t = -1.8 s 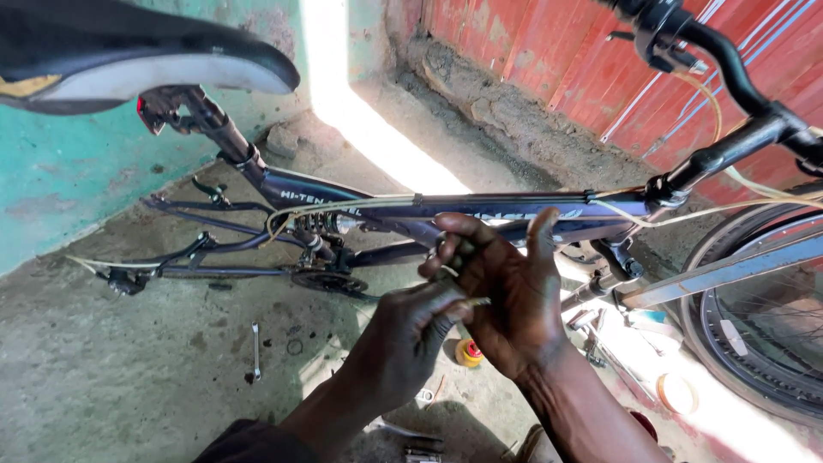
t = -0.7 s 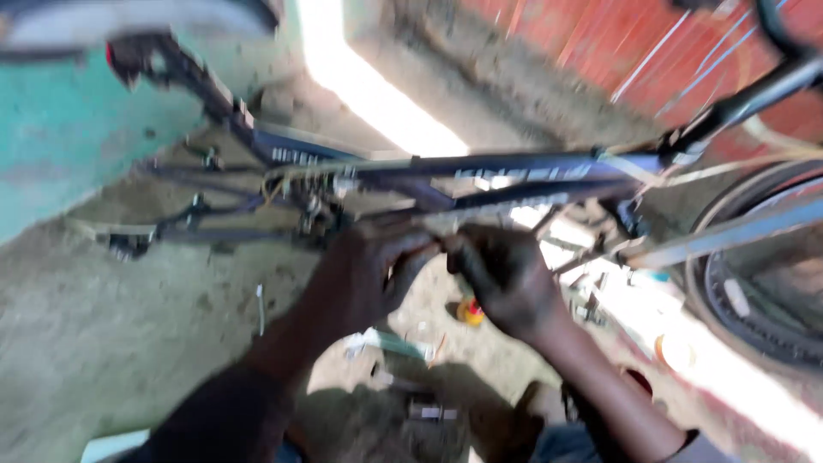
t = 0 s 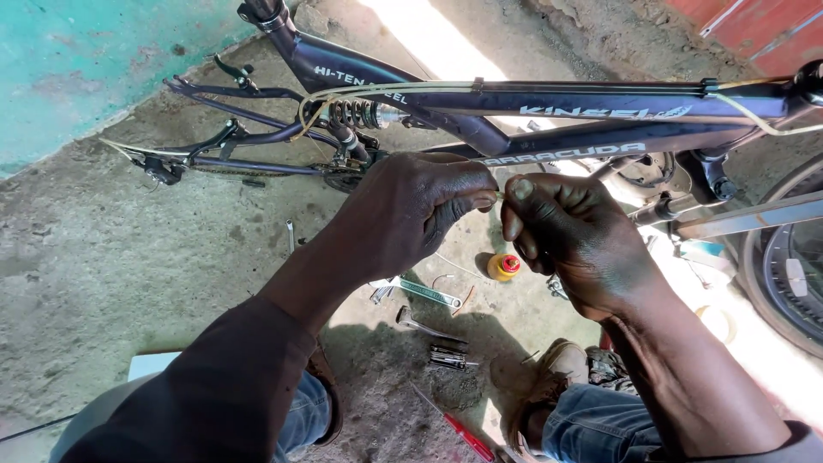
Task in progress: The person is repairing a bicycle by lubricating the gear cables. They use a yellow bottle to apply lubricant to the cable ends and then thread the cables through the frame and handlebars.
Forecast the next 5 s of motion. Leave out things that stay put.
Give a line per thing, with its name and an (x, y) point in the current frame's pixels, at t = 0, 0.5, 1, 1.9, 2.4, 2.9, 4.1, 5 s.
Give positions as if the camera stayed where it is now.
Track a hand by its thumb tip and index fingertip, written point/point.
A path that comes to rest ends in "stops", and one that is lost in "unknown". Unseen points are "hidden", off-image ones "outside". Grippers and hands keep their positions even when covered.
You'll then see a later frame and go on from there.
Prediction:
cream cable housing: (498, 197) (493, 182) (500, 190) (564, 267) (555, 281) (548, 291) (531, 250) (469, 129)
left hand: (479, 194)/(505, 194) (478, 194)/(484, 187) (487, 193)/(485, 203) (530, 283)/(529, 273) (521, 282)/(503, 274) (529, 299)/(517, 293) (525, 259)/(516, 275) (465, 160)/(476, 177)
right hand: (516, 185)/(510, 232) (522, 178)/(498, 219) (524, 181)/(513, 202) (636, 139)/(465, 228) (621, 127)/(455, 249) (593, 135)/(473, 264) (558, 193)/(486, 213) (652, 152)/(617, 178)

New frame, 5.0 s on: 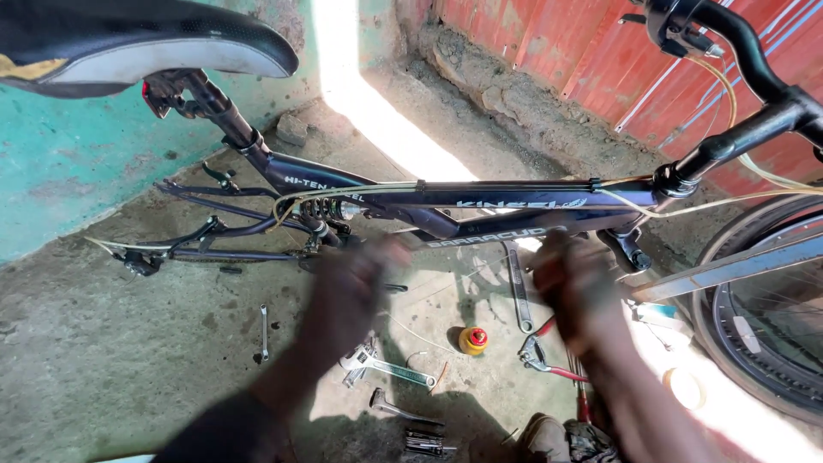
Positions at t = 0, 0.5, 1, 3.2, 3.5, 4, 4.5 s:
cream cable housing: (401, 231) (380, 227) (419, 267) (362, 238) (360, 236) (369, 234) (375, 240)
left hand: (399, 256)/(411, 268) (375, 239)/(390, 251) (415, 274)/(425, 286) (378, 235)/(386, 253) (379, 234)/(385, 249) (385, 231)/(398, 233) (400, 239)/(410, 246)
right hand: (554, 237)/(532, 259) (451, 289)/(454, 327) (484, 250)/(465, 319) (374, 397)/(392, 382) (373, 392)/(383, 382) (368, 394)/(362, 394) (453, 277)/(440, 259)

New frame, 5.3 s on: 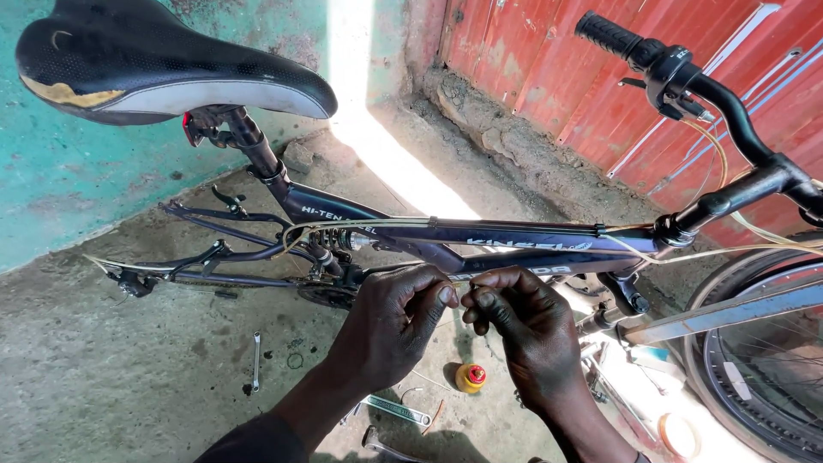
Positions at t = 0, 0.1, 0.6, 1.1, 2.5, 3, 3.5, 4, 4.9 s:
cream cable housing: (453, 284) (453, 284) (455, 291) (454, 294) (457, 285) (479, 326) (514, 363) (523, 363) (407, 351)
thin bent metal wire: (471, 287) (471, 287) (488, 339) (473, 300) (509, 341) (508, 335) hidden hidden hidden
left hand: (449, 294)/(450, 307) (451, 294)/(451, 307) (453, 300)/(450, 312) (452, 303)/(453, 312) (448, 296)/(443, 317) (460, 332)/(442, 356) (491, 373)/(493, 358) (503, 365)/(493, 365) (483, 399)/(507, 391)
right hand: (481, 297)/(477, 289) (480, 299)/(476, 291) (477, 303)/(476, 291) (479, 304)/(474, 290) (495, 290)/(495, 281) (570, 261)/(483, 272) (558, 257)/(454, 316) (577, 248)/(477, 304) (494, 278)/(498, 351)

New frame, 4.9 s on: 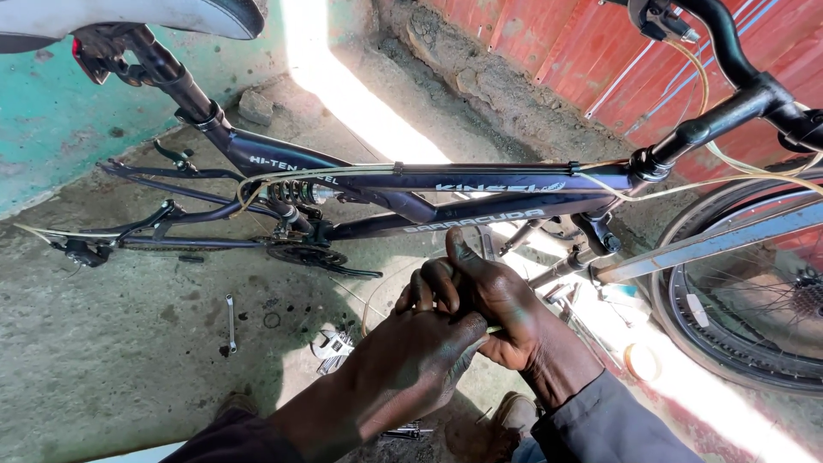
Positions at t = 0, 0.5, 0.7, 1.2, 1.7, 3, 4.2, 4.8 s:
cream cable housing: (366, 309) (363, 309) (361, 300) (432, 254) (440, 271) (370, 260) (374, 299) (374, 299)
left hand: (449, 351)/(474, 342) (460, 349)/(475, 338) (454, 348)/(480, 331) (425, 275)/(423, 286) (430, 290)/(434, 294) (360, 214)/(380, 195) (368, 251)/(409, 309) (379, 320)/(385, 303)
right hand: (457, 226)/(462, 303) (447, 231)/(461, 303) (447, 229)/(460, 302) (476, 254)/(467, 261) (450, 275)/(449, 283) (406, 319)/(402, 327) (378, 357)/(358, 302) (410, 302)/(406, 276)

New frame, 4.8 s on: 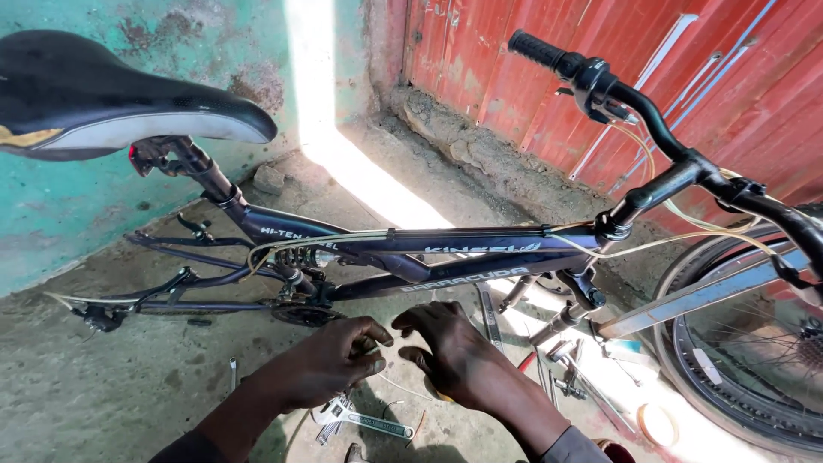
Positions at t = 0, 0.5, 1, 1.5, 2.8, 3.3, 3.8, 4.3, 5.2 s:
cream cable housing: (374, 349) (356, 335) (371, 334) (387, 324) (259, 336) (391, 335) (282, 311) (401, 335) (312, 310)
thin bent metal wire: hidden (405, 325) (402, 329) (406, 321) (410, 322) (416, 328) (414, 321) (419, 334) (417, 317)
left hand: (379, 368)/(385, 352) (351, 340)/(366, 352) (374, 345)/(388, 355) (376, 336)/(390, 347) (384, 319)/(400, 318) (397, 330)/(406, 345) (392, 329)/(402, 322) (399, 338)/(419, 339) (395, 324)/(410, 310)
right hand: (406, 351)/(403, 327) (425, 324)/(426, 326) (423, 331)/(423, 333) (428, 329)/(423, 324) (425, 327)/(424, 340) (426, 322)/(429, 334) (421, 319)/(427, 342) (431, 333)/(432, 345) (427, 324)/(434, 342)

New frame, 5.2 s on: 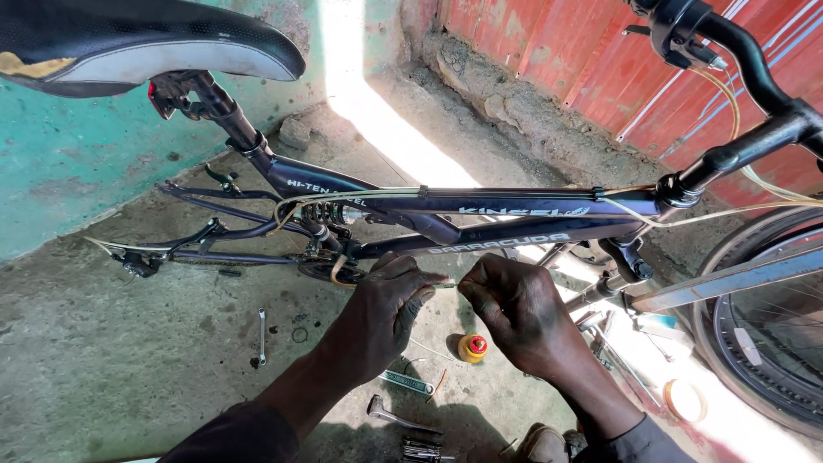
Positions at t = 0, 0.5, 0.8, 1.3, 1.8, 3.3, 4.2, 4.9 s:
cream cable housing: (339, 273) (325, 265) (342, 307) (343, 285) (319, 308) (295, 300) (311, 273) (289, 241)
thin bent metal wire: (453, 286) (446, 287) (461, 289) (466, 299) (455, 285) hidden (522, 326) (497, 270)
left hand: (429, 292)/(445, 277) (423, 293)/(437, 280) (440, 307)/(455, 290) (441, 310)/(454, 321) (423, 298)/(443, 278) (412, 295)/(418, 293) (241, 172)/(265, 183) (379, 273)/(403, 264)
right hand: (464, 294)/(471, 313) (462, 285)/(457, 303) (476, 295)/(469, 303) (484, 310)/(475, 319) (474, 292)/(462, 302) (436, 308)/(430, 290) (488, 280)/(472, 290) (518, 274)/(510, 272)

